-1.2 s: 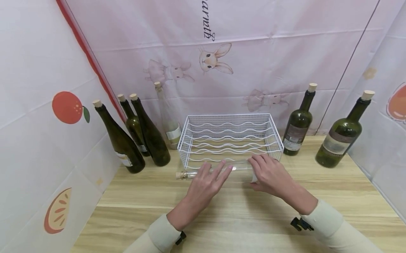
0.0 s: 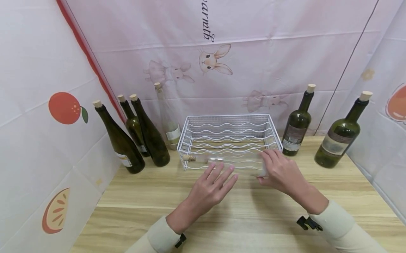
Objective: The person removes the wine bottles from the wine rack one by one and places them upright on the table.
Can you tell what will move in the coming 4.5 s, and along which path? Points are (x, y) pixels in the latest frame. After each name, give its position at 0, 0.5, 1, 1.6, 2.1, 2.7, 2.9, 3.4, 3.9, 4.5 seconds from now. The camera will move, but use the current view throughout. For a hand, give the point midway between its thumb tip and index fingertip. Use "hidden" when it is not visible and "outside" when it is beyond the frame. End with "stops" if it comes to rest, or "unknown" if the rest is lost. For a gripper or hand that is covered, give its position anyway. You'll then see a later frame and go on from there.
clear glass bottle with cork: (233, 164) (242, 158) (249, 152) (254, 147) (264, 141) (277, 139) (283, 137) (294, 133) (299, 135) (301, 137)
left hand: (228, 177) (222, 173) (210, 161) (199, 153) (192, 145) (186, 139) (185, 139) (182, 135) stops
right hand: (256, 164) (264, 162) (270, 159) (274, 156) (280, 154) (287, 153) (291, 153) (296, 152) stops

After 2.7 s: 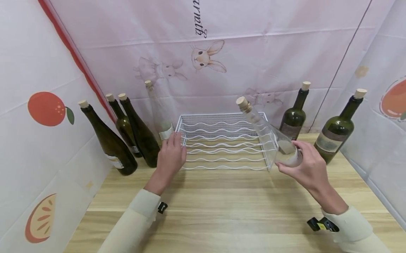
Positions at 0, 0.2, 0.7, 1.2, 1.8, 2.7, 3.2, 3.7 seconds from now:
clear glass bottle with cork: (271, 138) (278, 136) (289, 132) (294, 133) (296, 135) stops
right hand: (282, 153) (286, 152) (291, 151) stops

